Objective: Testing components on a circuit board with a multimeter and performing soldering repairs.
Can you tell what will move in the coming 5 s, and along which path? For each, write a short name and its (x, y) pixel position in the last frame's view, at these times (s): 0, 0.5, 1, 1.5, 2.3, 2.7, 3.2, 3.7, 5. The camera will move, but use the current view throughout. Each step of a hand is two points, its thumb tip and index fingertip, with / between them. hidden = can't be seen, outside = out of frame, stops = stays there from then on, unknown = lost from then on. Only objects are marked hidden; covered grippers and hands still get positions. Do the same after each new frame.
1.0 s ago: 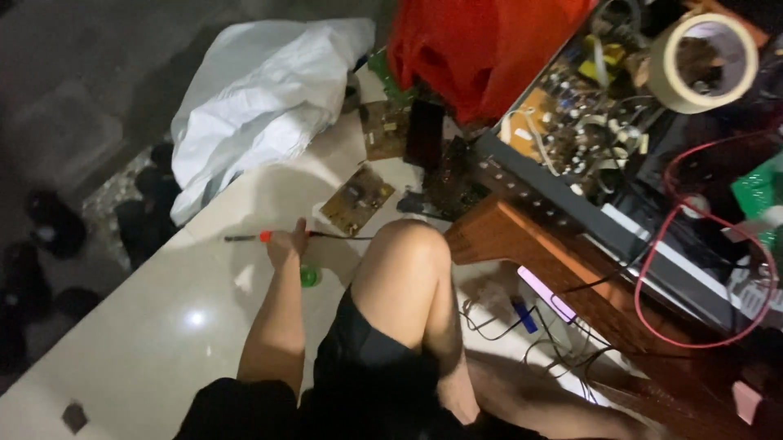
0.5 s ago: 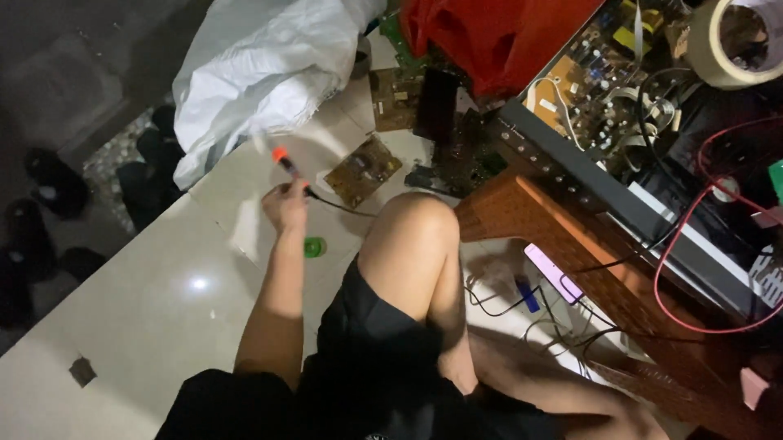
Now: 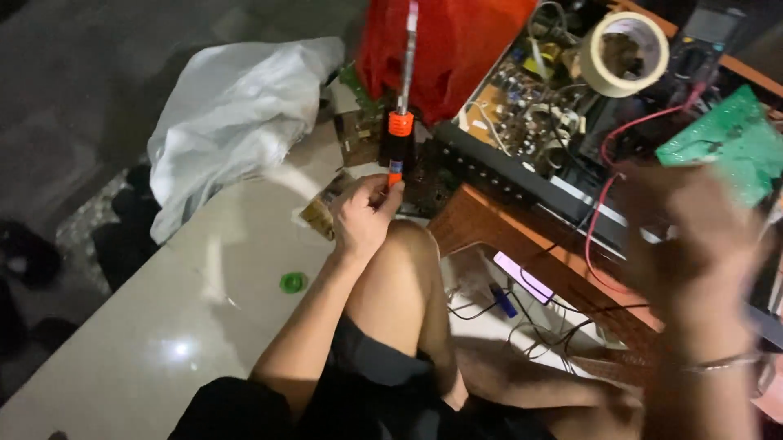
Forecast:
orange and black soldering iron: (400, 132) (584, 171) hidden hidden outside outside outside outside outside
left hand: (396, 188)/(388, 182) (527, 233)/(512, 220) (550, 143)/(546, 147) (415, 158)/(408, 172) (622, 126)/(644, 102) outside outside outside outside
right hand: (638, 184)/(631, 181) (578, 243)/(542, 209) unknown

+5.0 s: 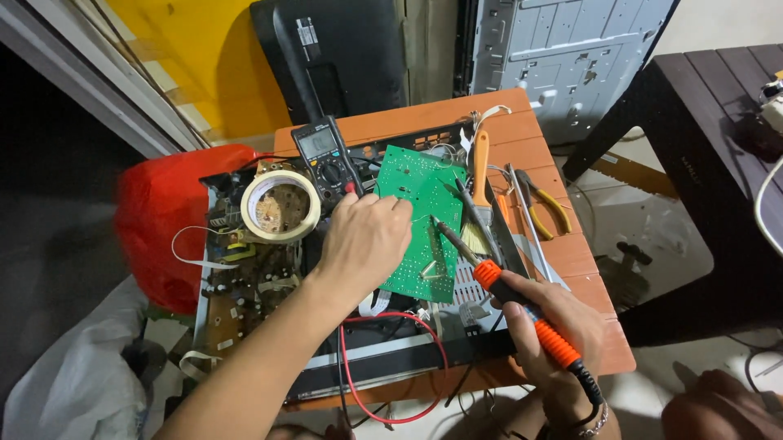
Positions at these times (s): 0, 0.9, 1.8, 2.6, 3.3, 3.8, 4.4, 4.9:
left hand: (404, 216)/(398, 223) (408, 218)/(402, 222) (409, 213)/(403, 219) (409, 211)/(404, 215) (407, 208)/(404, 213) (409, 209)/(405, 214) (409, 197)/(409, 200) (318, 199)/(320, 199)
right hand: (511, 310)/(510, 278) (500, 315)/(501, 283) stops

